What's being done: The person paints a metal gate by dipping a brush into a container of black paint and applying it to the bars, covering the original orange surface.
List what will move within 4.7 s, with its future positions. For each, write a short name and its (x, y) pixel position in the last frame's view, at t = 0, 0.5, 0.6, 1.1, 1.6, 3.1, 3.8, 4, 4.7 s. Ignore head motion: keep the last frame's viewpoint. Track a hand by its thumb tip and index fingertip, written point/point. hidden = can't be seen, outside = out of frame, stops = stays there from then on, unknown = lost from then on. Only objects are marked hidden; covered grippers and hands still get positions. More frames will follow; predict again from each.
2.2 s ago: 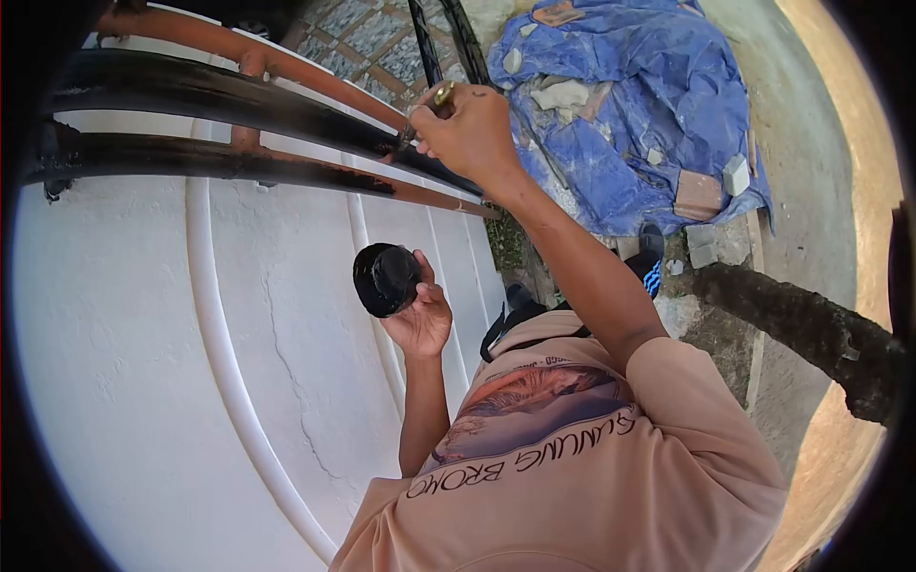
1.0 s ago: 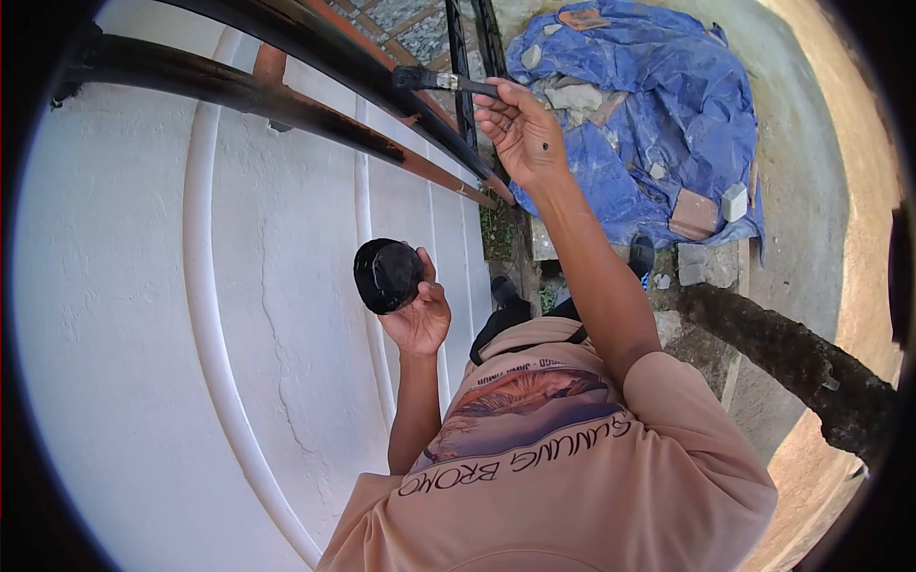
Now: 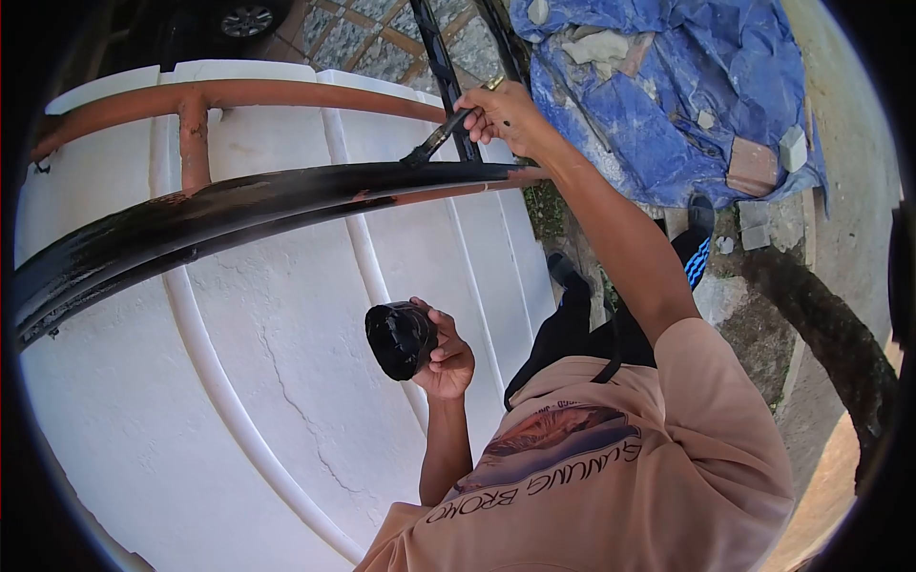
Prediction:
paintbrush with dark handle: (451, 126) (308, 91) (280, 83) (277, 105) (293, 112) (74, 305) (129, 394) (90, 372) (330, 303)
small black paint container: (401, 339) (395, 324) (395, 324) (397, 325) (390, 332) (387, 342) (396, 339) (411, 329) (427, 355)
left hand: (403, 336)/(412, 299) (395, 322)/(404, 283) (396, 322)/(404, 282) (393, 322)/(406, 283) (382, 331)/(396, 290) (375, 348)/(388, 318) (385, 345)/(393, 322) (391, 335)/(406, 315) (403, 359)/(425, 344)
right hand: (462, 98)/(459, 111) (294, 82)/(315, 83) (283, 42)/(295, 61) (312, 54)/(297, 76) (311, 64)/(306, 84) (83, 329)/(70, 280) (189, 409)/(145, 436) (162, 376)/(127, 411) (344, 308)/(325, 305)

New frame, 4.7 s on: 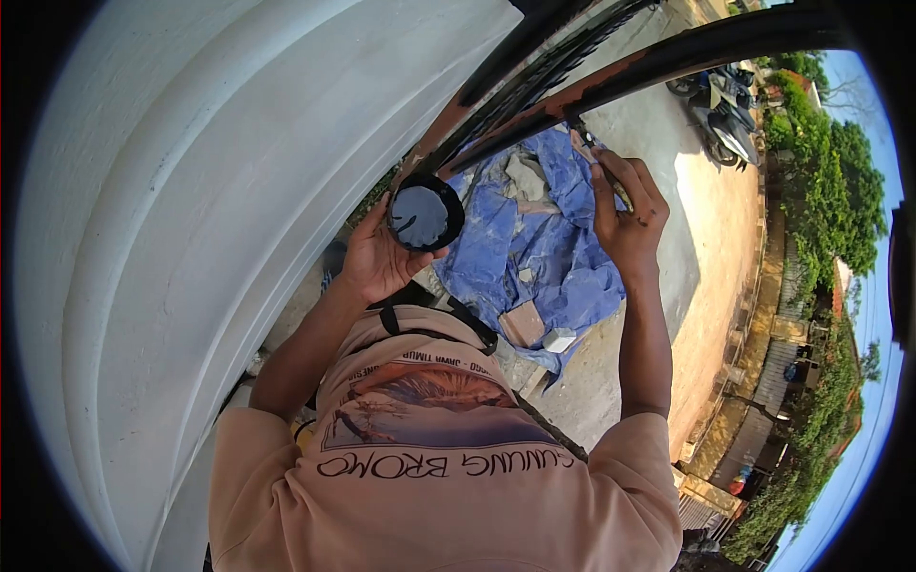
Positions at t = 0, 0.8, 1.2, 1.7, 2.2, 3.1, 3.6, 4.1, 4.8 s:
paintbrush with dark handle: (591, 149) (563, 158) (555, 135) (567, 139) (569, 113) (591, 133) (618, 107) (667, 78) (510, 133)
small black paint container: (425, 214) (441, 199) (447, 194) (449, 187) (453, 188) (460, 191) (465, 190) (467, 189) (433, 205)
left hand: (381, 193)/(436, 206) (397, 178)/(451, 194) (403, 172)/(456, 188) (404, 166)/(457, 180) unknown
right hand: (600, 166)/(597, 149) (565, 174)/(563, 162) (551, 136)/(554, 127) (559, 149)/(561, 135) (561, 135)/(564, 126) (598, 152)/(592, 140) (611, 118)/(615, 106) (651, 89)/(659, 75) (502, 155)/(506, 149)

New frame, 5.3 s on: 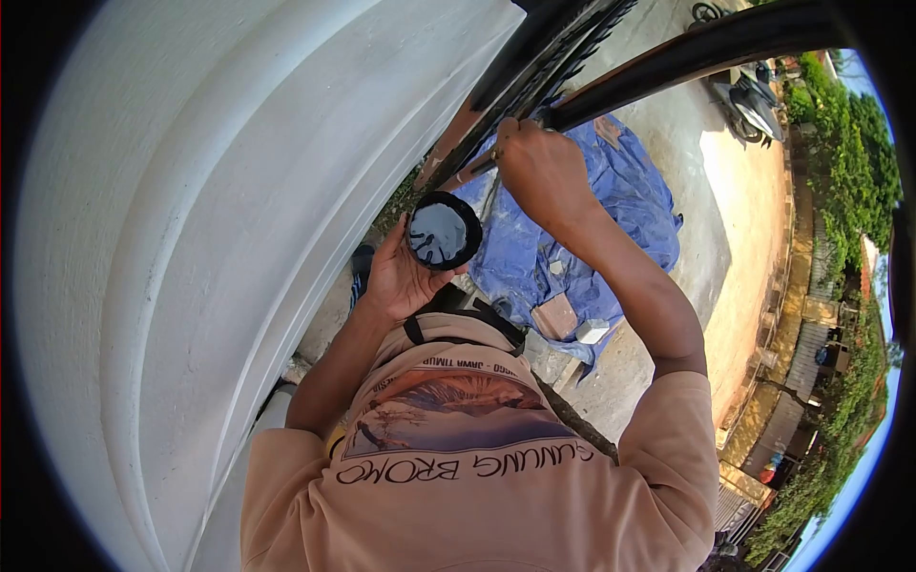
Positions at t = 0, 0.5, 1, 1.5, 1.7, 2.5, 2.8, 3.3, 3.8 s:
paintbrush with dark handle: (504, 146) (543, 65) (612, 36) (647, 39) (730, 15) hidden hidden hidden hidden
small black paint container: (442, 232) (452, 239) (443, 250) (456, 247) (462, 243) (466, 232) (471, 227) (466, 223) (472, 218)
left hand: (398, 215)/(452, 220) (408, 224)/(460, 226) (401, 245)/(450, 240) (414, 237)/(466, 239) (418, 231)/(469, 234) (423, 214)/(477, 223) (427, 209)/(480, 222) (423, 202)/(474, 215) (430, 197)/(480, 209)
right hand: (514, 146)/(521, 143) (559, 80)/(572, 98) outside/(628, 24) outside/(665, 28) outside/(741, 8) unknown

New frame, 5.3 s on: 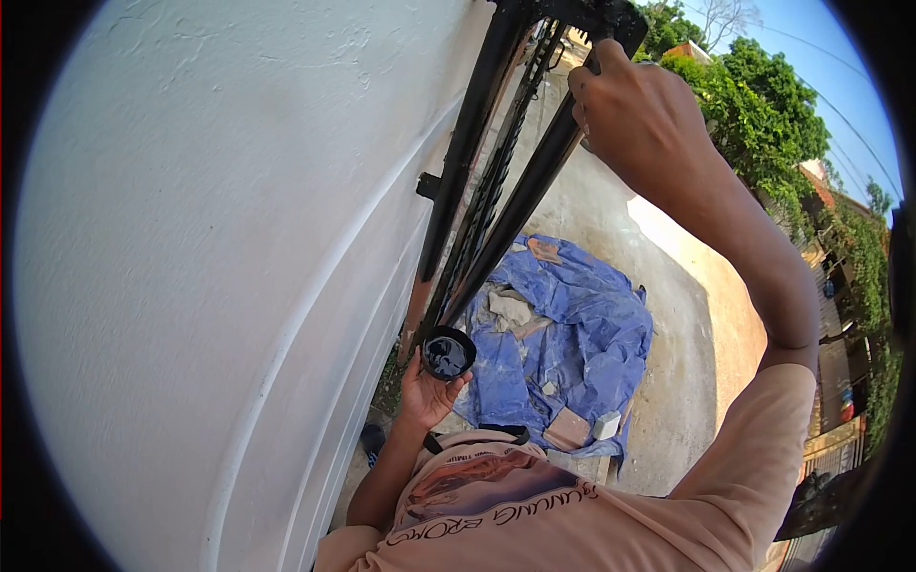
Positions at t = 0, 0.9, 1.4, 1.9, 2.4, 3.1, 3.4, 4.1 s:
paintbrush with dark handle: (594, 66) (698, 206) (635, 336) (568, 340) (468, 282) (452, 307) (514, 373) (552, 279)
small black paint container: (447, 353) (447, 360) (447, 375) (435, 374) (406, 384) (409, 379) (446, 380) (493, 374)
left hand: (413, 347)/(454, 348) (412, 354)/(452, 351) (417, 364)/(455, 362) (415, 365)/(447, 358) (388, 372)/(419, 365) (395, 368)/(425, 361) (433, 370)/(462, 362) (477, 360)/(501, 364)
right hand: (606, 105)/(606, 102) (703, 236)/(706, 207) (639, 340)/(638, 332) (567, 344)/(565, 336) (463, 288)/(466, 273) (447, 313)/(450, 300) (513, 376)/(514, 368) (569, 284)/(556, 278)

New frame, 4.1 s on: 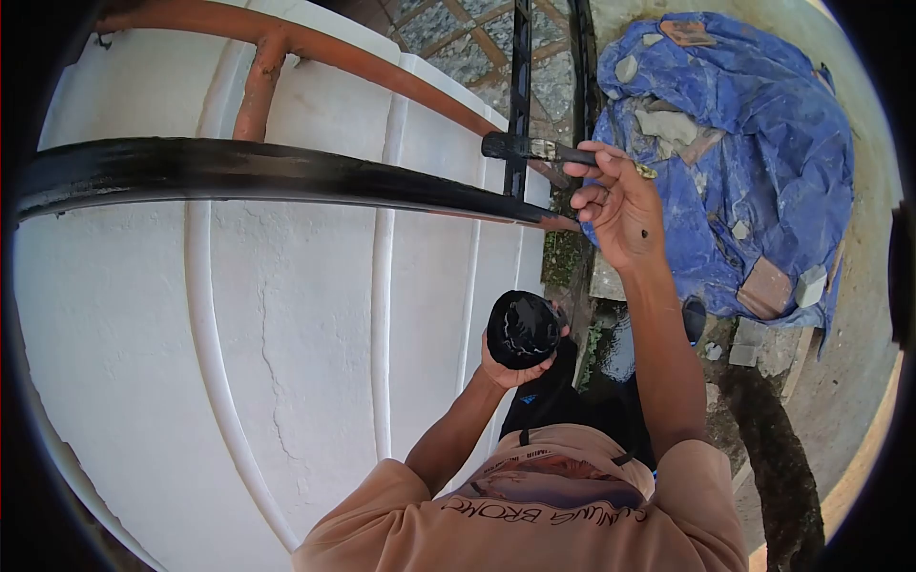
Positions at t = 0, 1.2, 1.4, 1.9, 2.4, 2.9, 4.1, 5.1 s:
paintbrush with dark handle: (565, 154) (521, 149) (508, 143) (474, 109) (499, 143) (502, 161) (551, 161) (643, 170)
small black paint container: (522, 329) (575, 312) (569, 316) (554, 327) (553, 318) (552, 313) (540, 322) (580, 293)
left hand: (484, 320)/(552, 300) (552, 294)/(596, 285) (547, 297)/(590, 288) (531, 311)/(574, 301) (533, 307)/(574, 294) (533, 302)/(572, 291) (517, 310)/(564, 302) (564, 276)/(598, 272)
right hand: (608, 153)/(584, 144) (519, 152)/(526, 158) (508, 144)/(512, 152) (477, 95)/(474, 113) (516, 128)/(505, 138) (514, 145)/(505, 154) (548, 164)/(542, 167) (653, 165)/(647, 163)

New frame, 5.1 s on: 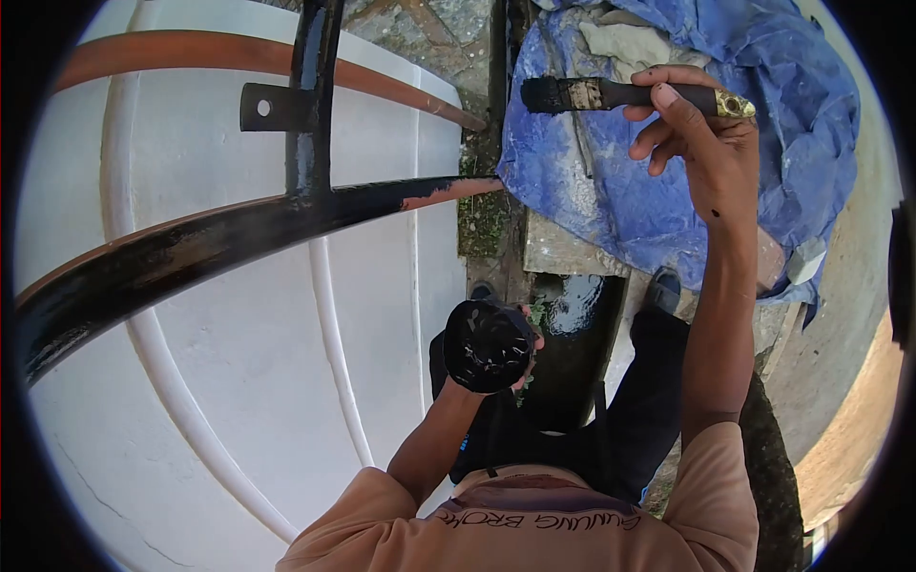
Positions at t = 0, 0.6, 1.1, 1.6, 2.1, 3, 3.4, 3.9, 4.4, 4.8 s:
paintbrush with dark handle: (630, 96) (590, 167) (480, 275) (451, 304) (413, 294) (405, 272) (395, 281) (390, 286) (337, 314) (318, 315)
small black paint container: (488, 346) (527, 223) (489, 251) (455, 262) (413, 254) (415, 244) (411, 252) stops
left hand: (457, 314)/(522, 303) (485, 235)/(532, 212) (447, 252)/(489, 238) (418, 261)/(451, 250) (382, 262)/(413, 238) (392, 251)/(414, 236) (389, 259)/(411, 245) stops
right hand: (662, 85)/(640, 79) (623, 179)/(601, 146) (476, 281)/(482, 261) (461, 318)/(456, 307) (422, 308)/(414, 294) (409, 273)/(399, 268) (396, 281)/(388, 277) (394, 289)/(391, 284) (341, 321)/(349, 309) (287, 328)/(300, 328)

